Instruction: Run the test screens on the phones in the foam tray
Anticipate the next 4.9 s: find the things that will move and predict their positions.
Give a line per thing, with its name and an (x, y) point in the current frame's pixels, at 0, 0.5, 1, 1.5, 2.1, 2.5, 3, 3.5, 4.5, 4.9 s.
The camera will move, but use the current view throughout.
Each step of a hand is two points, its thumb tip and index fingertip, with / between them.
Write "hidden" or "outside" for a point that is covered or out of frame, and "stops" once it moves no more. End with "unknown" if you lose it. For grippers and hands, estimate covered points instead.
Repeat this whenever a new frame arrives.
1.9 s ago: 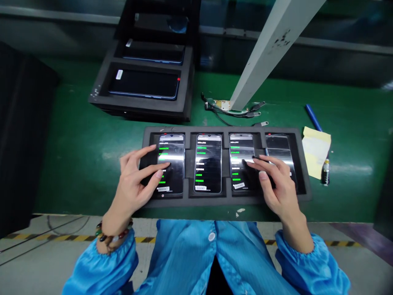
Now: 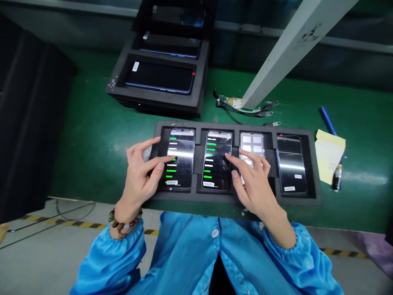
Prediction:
left hand: (162, 162)/(174, 159) (162, 164)/(174, 161) (160, 162)/(171, 157) (160, 162)/(171, 156) (160, 162)/(171, 156) (161, 161)/(171, 156) (163, 166)/(174, 164) (163, 158)/(172, 149) (205, 154)/(211, 139) (203, 171)/(211, 157)
right hand: (236, 172)/(225, 157) (234, 173)/(223, 159) (235, 172)/(224, 155) (234, 165)/(225, 147) (232, 177)/(219, 167) (232, 175)/(221, 162) (231, 182)/(216, 176) (268, 162)/(256, 147) (252, 155)/(240, 147) (255, 175)/(241, 165)

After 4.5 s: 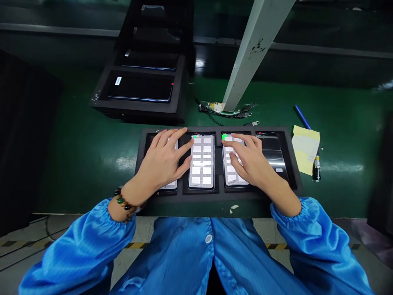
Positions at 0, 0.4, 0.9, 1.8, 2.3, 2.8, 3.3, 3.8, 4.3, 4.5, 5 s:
left hand: (189, 157)/(195, 143) (188, 174)/(195, 160) (185, 192)/(194, 185) (185, 195)/(193, 187) (203, 198)/(214, 186) (200, 182)/(213, 168) (201, 159)/(213, 146) (203, 150)/(212, 136) (187, 150)/(192, 138) (194, 150)/(199, 139) (193, 165)/(201, 155)
right hand: (233, 154)/(222, 147) (237, 173)/(223, 164) (241, 197)/(228, 194) (246, 199)/(234, 196) (263, 196)/(251, 190) (258, 181)/(246, 169) (253, 161)/(244, 147) (247, 148)/(236, 136) (242, 148)/(231, 138) (245, 148)/(234, 139) (246, 167)/(235, 155)

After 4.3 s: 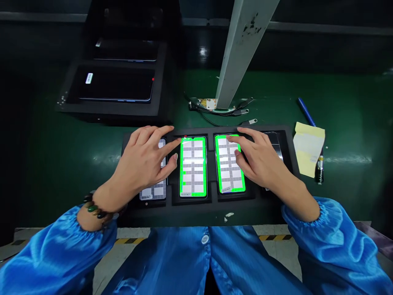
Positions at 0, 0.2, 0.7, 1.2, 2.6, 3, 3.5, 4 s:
left hand: (175, 156)/(181, 142) (184, 156)/(190, 142) (183, 173)/(192, 160) (181, 201)/(193, 192) (176, 194)/(187, 184) (171, 197)/(183, 189) (182, 206)/(194, 196) (183, 196)/(196, 183)
right hand: (237, 152)/(225, 141) (240, 152)/(228, 141) (242, 174)/(229, 161) (251, 201)/(234, 195) (240, 202)/(222, 198) (256, 205)/(239, 199) (260, 200)/(244, 190) (251, 194)/(236, 185)

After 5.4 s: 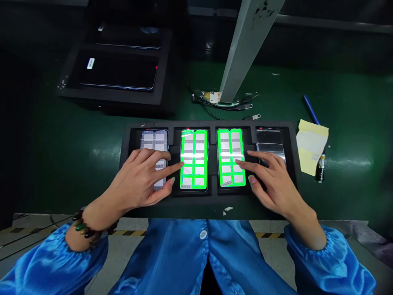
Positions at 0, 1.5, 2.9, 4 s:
black foam tray with four phones: (212, 161) (212, 161) (213, 161) (233, 161)
left hand: (171, 177)/(180, 164) (174, 166)/(184, 152) (131, 144)/(131, 126) (157, 162)/(161, 145)
right hand: (250, 177)/(236, 165) (249, 165)/(237, 152) (267, 159)/(260, 143) (207, 146)/(193, 135)

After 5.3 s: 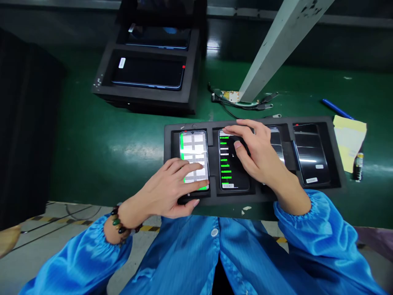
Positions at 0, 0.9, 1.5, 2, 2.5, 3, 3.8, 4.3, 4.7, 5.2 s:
left hand: (195, 196)/(207, 184) (196, 153)/(204, 143) (188, 144)/(194, 133) (180, 146)/(184, 135) (187, 166)/(194, 153) (186, 197)/(196, 186) (194, 191)/(206, 177) (180, 181)/(187, 169) (191, 174)/(199, 162) (192, 175)/(201, 162)

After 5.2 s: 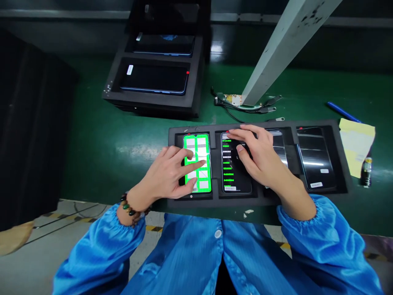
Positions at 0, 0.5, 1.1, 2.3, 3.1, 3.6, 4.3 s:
black foam tray with four phones: (255, 162) (255, 162) (255, 162) (245, 161) (238, 157) stops
left hand: (194, 177)/(203, 164) (178, 166)/(186, 158) (180, 156)/(186, 146) (172, 137)/(168, 121) (170, 148)/(179, 142) (201, 165)/(212, 156) (206, 150)/(216, 138)
right hand: (239, 147)/(226, 134) (240, 146)/(227, 134) (241, 145)/(228, 134) (356, 172)/(347, 159) (271, 166)/(260, 151) (268, 170)/(253, 158) (274, 166)/(260, 152)

